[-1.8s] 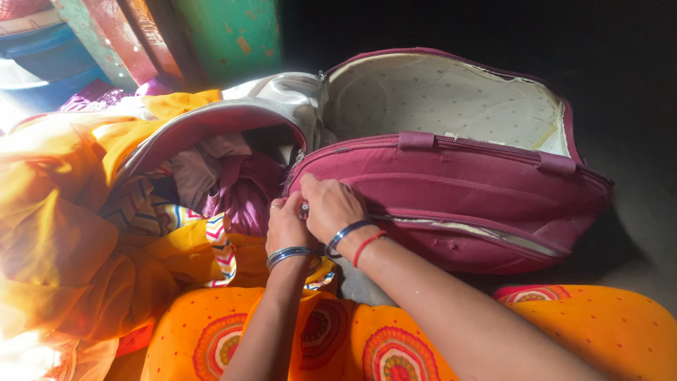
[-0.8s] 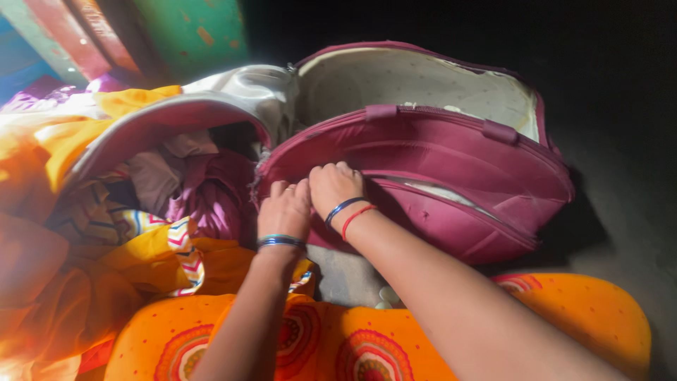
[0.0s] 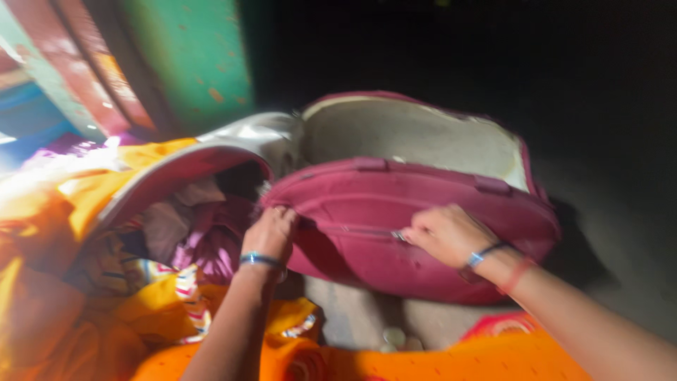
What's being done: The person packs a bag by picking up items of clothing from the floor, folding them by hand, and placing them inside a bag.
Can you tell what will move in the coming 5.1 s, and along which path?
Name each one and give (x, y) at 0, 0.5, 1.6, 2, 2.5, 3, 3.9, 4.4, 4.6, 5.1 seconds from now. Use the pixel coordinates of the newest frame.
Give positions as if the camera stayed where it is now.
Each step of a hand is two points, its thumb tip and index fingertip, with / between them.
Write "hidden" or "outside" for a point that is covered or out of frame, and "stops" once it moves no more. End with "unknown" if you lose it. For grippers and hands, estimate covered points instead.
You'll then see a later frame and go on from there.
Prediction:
maroon duffel bag: (407, 196) (407, 194) (388, 183) (390, 191) (397, 192) (399, 187) (394, 192) (390, 193) (396, 199) (383, 201)
left hand: (287, 229)/(294, 215) (372, 229)/(375, 221) (351, 242)/(348, 233) (345, 250)/(350, 236) (380, 229)/(370, 209) (386, 237)/(387, 224) (390, 239)/(393, 224) (393, 246)/(388, 234) (411, 253)/(415, 237) (472, 286)/(455, 278)
right hand: (407, 233)/(418, 235) (402, 228)/(413, 234) (360, 246)/(367, 247) (412, 252)/(429, 268) (494, 209)/(484, 226) (424, 245)/(425, 230) (421, 241)/(422, 245) (502, 276)/(510, 288) (506, 274)/(504, 279) (493, 274)/(493, 281)

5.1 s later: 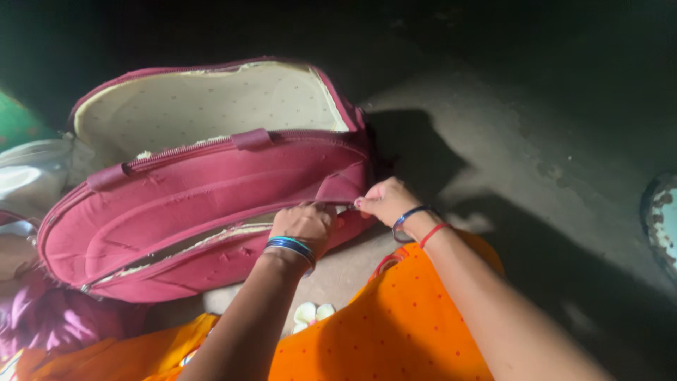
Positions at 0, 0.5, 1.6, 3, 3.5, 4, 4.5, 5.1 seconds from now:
maroon duffel bag: (212, 178) (215, 160) (208, 163) (215, 166) (212, 162) (219, 171) (202, 174) (207, 183)
left hand: (336, 222)/(324, 220) (334, 184)/(336, 178) (346, 198)/(342, 206) (125, 260)/(137, 272) (123, 286)/(123, 286) (122, 284)/(111, 267) (117, 267)/(104, 258) (276, 223)/(276, 214)
right hand: (357, 202)/(361, 208) (358, 190)/(365, 190) (373, 183)/(382, 191) (104, 238)/(99, 220) (80, 275)/(137, 278) (122, 278)/(143, 272) (232, 222)/(233, 219) (313, 201)/(320, 205)

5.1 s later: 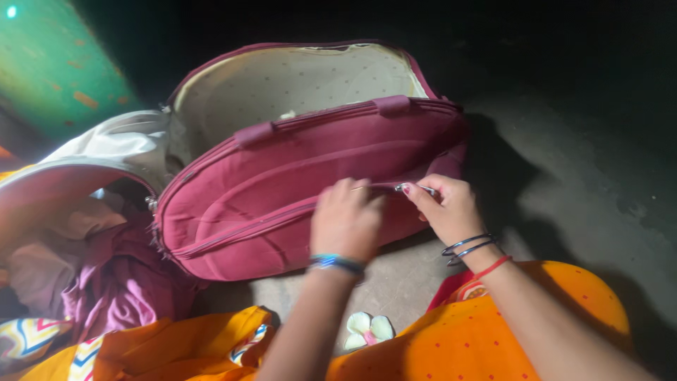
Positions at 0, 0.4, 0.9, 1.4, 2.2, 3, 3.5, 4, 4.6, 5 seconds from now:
maroon duffel bag: (309, 159) (306, 159) (313, 140) (295, 129) (226, 178) outside stops
orange garment with chevron trim: (8, 175) (8, 175) (8, 175) (8, 175) (8, 175) outside outside outside (60, 18) (287, 43)
left hand: (371, 208)/(371, 198) (385, 186)/(383, 184) (346, 150)/(349, 128) (287, 138)/(248, 142) (119, 236)/(103, 233) outside unknown
right hand: (406, 188)/(409, 194) (452, 187)/(456, 199) (445, 150)/(471, 116) (334, 128)/(355, 92) (254, 201)/(249, 180) outside outside unknown

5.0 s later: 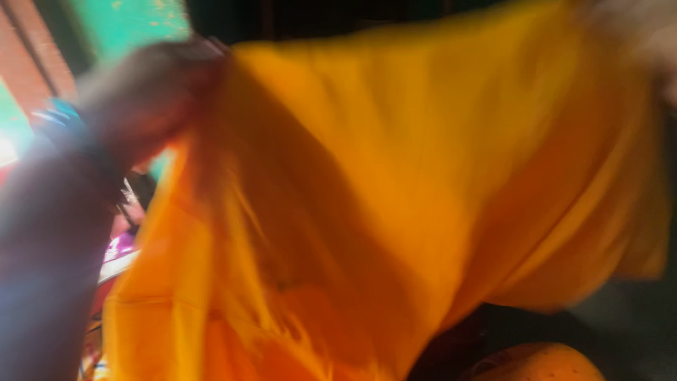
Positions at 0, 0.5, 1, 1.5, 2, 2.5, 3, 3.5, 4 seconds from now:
orange garment with chevron trim: (370, 201) (412, 243) (398, 267) (403, 285) (396, 238) (400, 174) (377, 248) (378, 231) (388, 208)
left hand: (217, 40)/(235, 59) (355, 212)/(342, 197) (345, 160)/(359, 157) (356, 222)/(337, 206) (297, 147)/(299, 125) (202, 22)/outside (355, 65)/(355, 58) (355, 106)/(366, 88) (298, 173)/(282, 147)
right hand: (563, 71)/(572, 45) (462, 88)/(444, 83) (390, 245)/(395, 192) (433, 227)/(419, 229) (446, 167)/(442, 149) outside/(574, 8) (382, 56)/(361, 84) (365, 99)/(350, 21) (338, 55)/(329, 63)

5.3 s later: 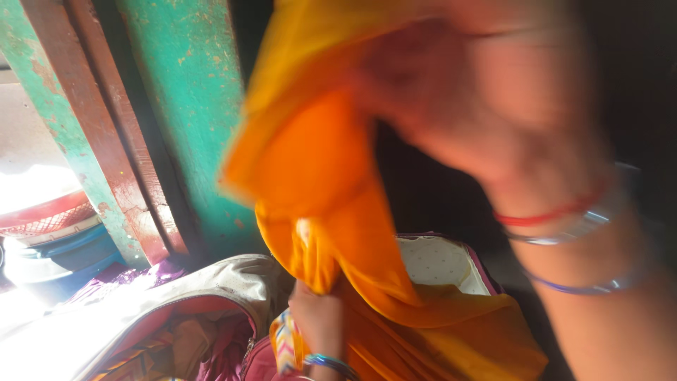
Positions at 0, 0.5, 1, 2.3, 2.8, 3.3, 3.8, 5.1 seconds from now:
orange garment with chevron trim: (344, 222) (365, 259) (357, 223) (345, 253) (382, 167) (379, 158) (368, 232) (323, 271)
left hand: (335, 279)/(319, 264) (293, 149)/(311, 138) (277, 150)/(292, 140) (275, 163)/(291, 148) (327, 110)/(344, 95) (393, 282)/(382, 266) (299, 204)/(291, 195) (301, 269)/(295, 258)
right hand: outside (433, 280)/(448, 207) (410, 257)/(395, 262) (380, 252)/(374, 227) (383, 148)/(405, 107) (410, 97)/(427, 73) (392, 214)/(381, 184) (338, 287)/(331, 281)

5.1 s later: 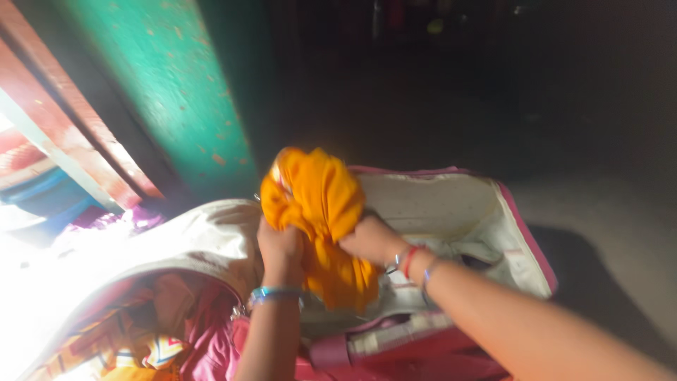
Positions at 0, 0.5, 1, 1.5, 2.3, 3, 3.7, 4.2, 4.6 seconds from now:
orange garment with chevron trim: (319, 222) (328, 266) (314, 268) (324, 264) (319, 274) (319, 263) (320, 271) stops
left hand: (295, 218)/(289, 205) (303, 257)/(292, 240) (288, 252)/(281, 233) (306, 293)/(302, 267) (320, 308)/(320, 293) (318, 302)/(318, 292) (280, 229)/(273, 214) (215, 257)/(204, 231) (122, 350)/(111, 331)
right hand: (339, 240)/(331, 231) (353, 265)/(358, 227) (337, 275)/(337, 247) (326, 294)/(319, 282) (315, 307)/(304, 280) (325, 300)/(309, 277) (287, 251)/(281, 236) (215, 279)/(189, 264) (125, 370)/(94, 356)

